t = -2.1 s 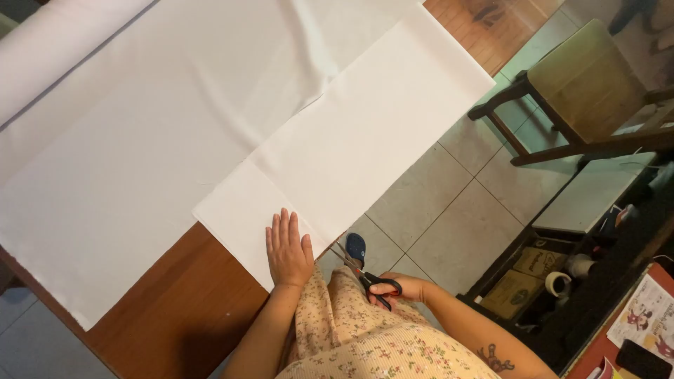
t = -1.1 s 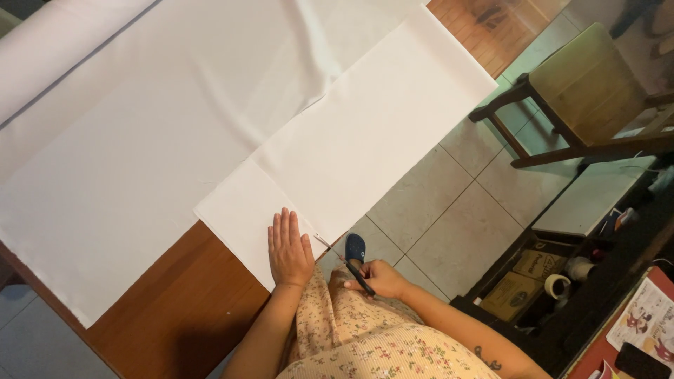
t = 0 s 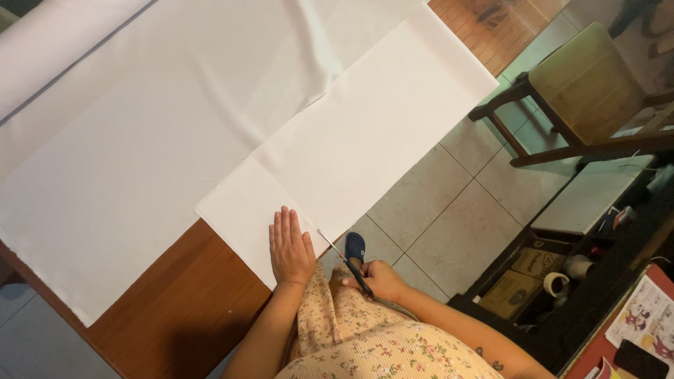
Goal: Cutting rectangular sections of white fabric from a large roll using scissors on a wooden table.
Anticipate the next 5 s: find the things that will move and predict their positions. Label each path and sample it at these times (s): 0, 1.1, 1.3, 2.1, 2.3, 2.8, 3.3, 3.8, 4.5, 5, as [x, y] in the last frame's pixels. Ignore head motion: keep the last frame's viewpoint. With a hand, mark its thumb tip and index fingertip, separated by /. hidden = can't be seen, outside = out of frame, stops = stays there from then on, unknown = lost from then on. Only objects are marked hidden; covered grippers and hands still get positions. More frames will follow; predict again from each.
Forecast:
black-handled scissors: [347, 262] [336, 253] [335, 252] [329, 246] [329, 245] [320, 240] [317, 233] [311, 232] [308, 229] [305, 226]
left hand: [306, 234]/[293, 211] [305, 234]/[290, 211] [305, 234]/[289, 212] [279, 225]/[259, 207] [279, 227]/[258, 210] [279, 230]/[254, 213] [279, 229]/[253, 213] [278, 230]/[252, 213] [329, 267]/[329, 235] [329, 260]/[329, 236]
right hand: [342, 287]/[364, 290] [332, 275]/[353, 280] [332, 274]/[353, 282] [324, 269]/[346, 277] [324, 268]/[345, 276] [310, 260]/[344, 266] [306, 256]/[335, 265] [298, 249]/[328, 260] [299, 246]/[324, 253] [298, 241]/[323, 247]

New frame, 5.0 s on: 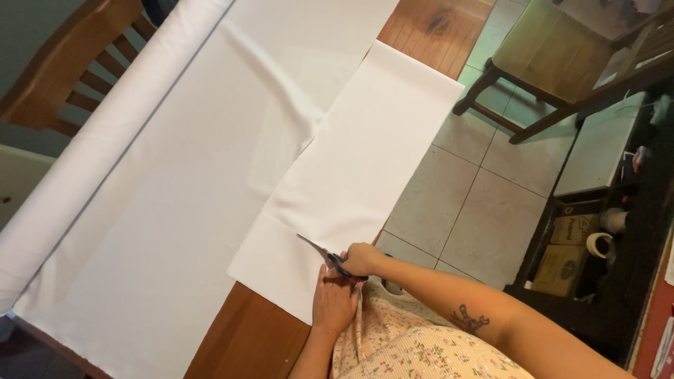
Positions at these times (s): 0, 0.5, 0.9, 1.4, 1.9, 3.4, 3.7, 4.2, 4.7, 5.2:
black-handled scissors: [331, 258] [322, 253] [315, 247] [306, 243] [297, 239] [261, 224] [295, 230] [314, 217] [305, 235] [279, 271]
long folded white fabric strip: [345, 181] [341, 175] [334, 172] [327, 171] [319, 168] [307, 178] [291, 171] stops
small white fabric rectangle: hidden hidden hidden hidden hidden hidden [292, 276] [293, 275] [272, 297] [262, 315]
left hand: [362, 283]/[356, 261] [356, 287]/[354, 274] [357, 288]/[350, 275] [358, 290]/[348, 263] [358, 288]/[348, 258] [359, 285]/[349, 264] [277, 271]/[264, 253] [248, 262]/[237, 260] [227, 297]/[230, 293] [248, 322]/[264, 309]
right hand: [328, 273]/[353, 272] [317, 271]/[344, 275] [308, 267]/[338, 273] [297, 262]/[327, 268] [291, 256]/[317, 259] [255, 245]/[281, 243] [292, 252]/[313, 247] [326, 231]/[323, 209] [331, 244]/[320, 223] [283, 312]/[268, 285]

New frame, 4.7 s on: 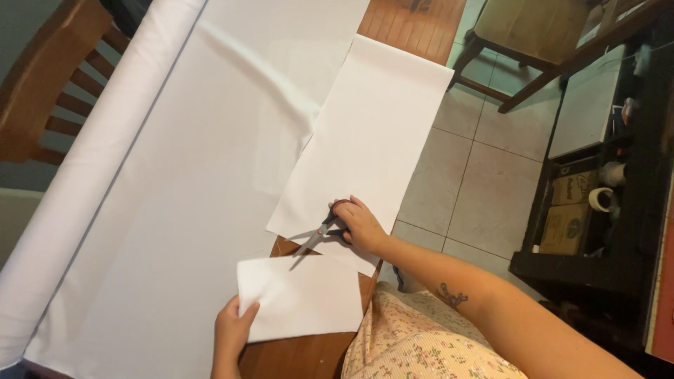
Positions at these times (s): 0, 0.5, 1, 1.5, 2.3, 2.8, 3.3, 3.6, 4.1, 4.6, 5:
black-handled scissors: [322, 231] [309, 270] [352, 188] [353, 214] [361, 194] [360, 194] [361, 195] [360, 196] [360, 193] [374, 189] [438, 228]
long folded white fabric strip: [363, 149] [363, 149] [362, 157] [354, 149] [349, 145] [345, 143] [347, 144] [347, 145] [349, 144] [357, 144] [369, 138]
small white fabric rectangle: [300, 298] [299, 317] hidden hidden hidden hidden hidden hidden hidden hidden hidden
left hand: [255, 305]/[256, 301] [288, 327]/[301, 311] [292, 221]/[287, 217] [286, 219]/[281, 218] [284, 212]/[278, 212] [286, 211]/[280, 213] [275, 223]/[272, 219] [276, 223]/[272, 220] [274, 224]/[269, 220] [275, 223]/[259, 213] [362, 231]/[346, 212]
right hand: [349, 235]/[336, 216] [321, 311]/[299, 286] [360, 211]/[368, 205] [373, 234]/[377, 221] [377, 212]/[378, 205] [376, 213]/[377, 206] [377, 213]/[378, 203] [377, 214]/[378, 205] [376, 212]/[377, 203] [384, 209]/[390, 203] [436, 248]/[449, 248]

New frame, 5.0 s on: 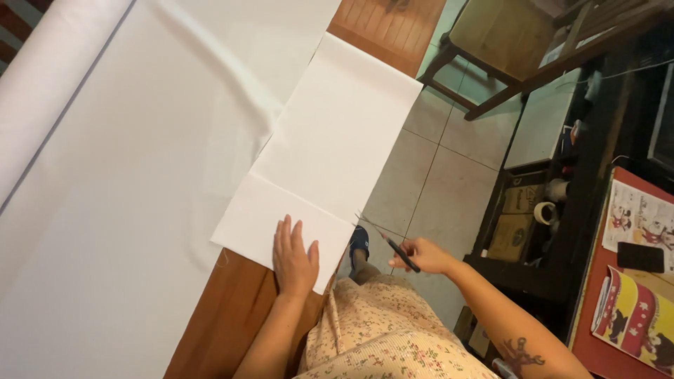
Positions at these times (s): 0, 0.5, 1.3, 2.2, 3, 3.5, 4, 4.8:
black-handled scissors: [392, 244] [394, 247] [392, 246] [392, 247] [376, 240] [372, 237] [369, 233] [360, 230]
left hand: [315, 243]/[300, 223] [324, 230]/[304, 212] stops
right hand: [388, 265]/[401, 264] [397, 267]/[412, 265] [395, 265]/[407, 267] [394, 265]/[408, 266] [380, 261]/[399, 258] [379, 255]/[395, 255] [373, 254]/[392, 252] [370, 245]/[381, 249]

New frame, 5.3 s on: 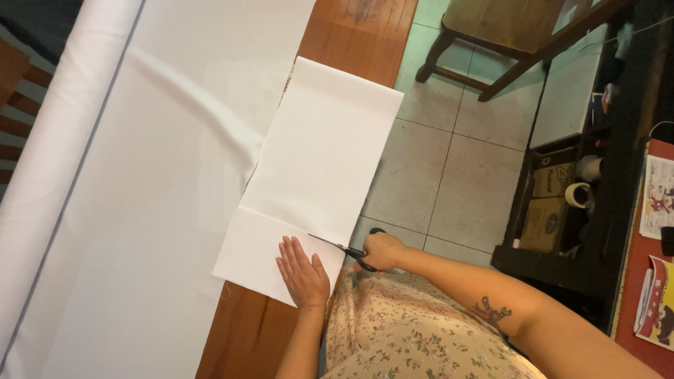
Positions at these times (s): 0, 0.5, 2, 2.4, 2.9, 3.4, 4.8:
black-handled scissors: [348, 251] [342, 248] [328, 245] [319, 244] [317, 241] [309, 238] [282, 227]
left hand: [313, 255]/[293, 238] [313, 256]/[293, 239] [357, 271]/[342, 240] [348, 268]/[343, 238] [347, 268]/[347, 250] [348, 267]/[345, 253] [346, 268]/[341, 241]
right hand: [360, 266]/[371, 271] [352, 266]/[365, 269] [331, 261]/[352, 265] [314, 263]/[342, 260] [312, 259]/[339, 258] [305, 258]/[333, 255] [278, 249]/[308, 245]

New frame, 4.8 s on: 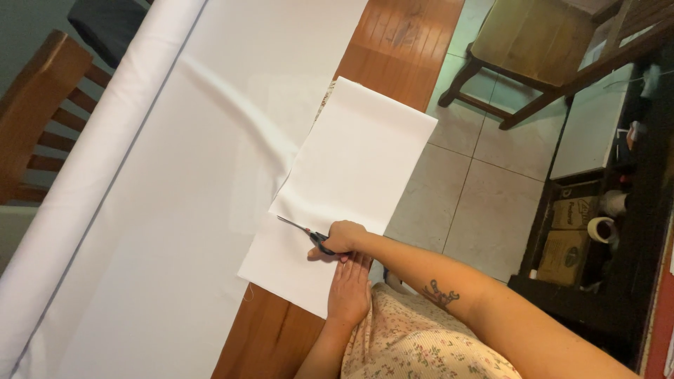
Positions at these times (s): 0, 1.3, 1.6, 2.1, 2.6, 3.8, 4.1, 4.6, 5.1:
black-handled scissors: [313, 236] [295, 225] [287, 223] [283, 221] [280, 220] [291, 228] [301, 235] [369, 264] [376, 277]
long folded white fabric strip: [338, 196] [338, 194] [339, 193] [340, 193] [340, 192] [356, 163] stops
left hand: [369, 281]/[366, 254] [370, 280]/[366, 253] [367, 279]/[363, 254] [367, 281]/[365, 254] [366, 282]/[361, 257] [317, 263]/[294, 248] [316, 269]/[292, 254] [270, 272]/[248, 268] [271, 273]/[262, 270]
right hand: [307, 257]/[336, 255] [293, 246]/[313, 246] [284, 244]/[308, 241] [283, 240]/[301, 243] [277, 239]/[304, 239] [297, 243]/[311, 248] [312, 249]/[325, 240] [367, 284]/[378, 275] [362, 289]/[372, 283]

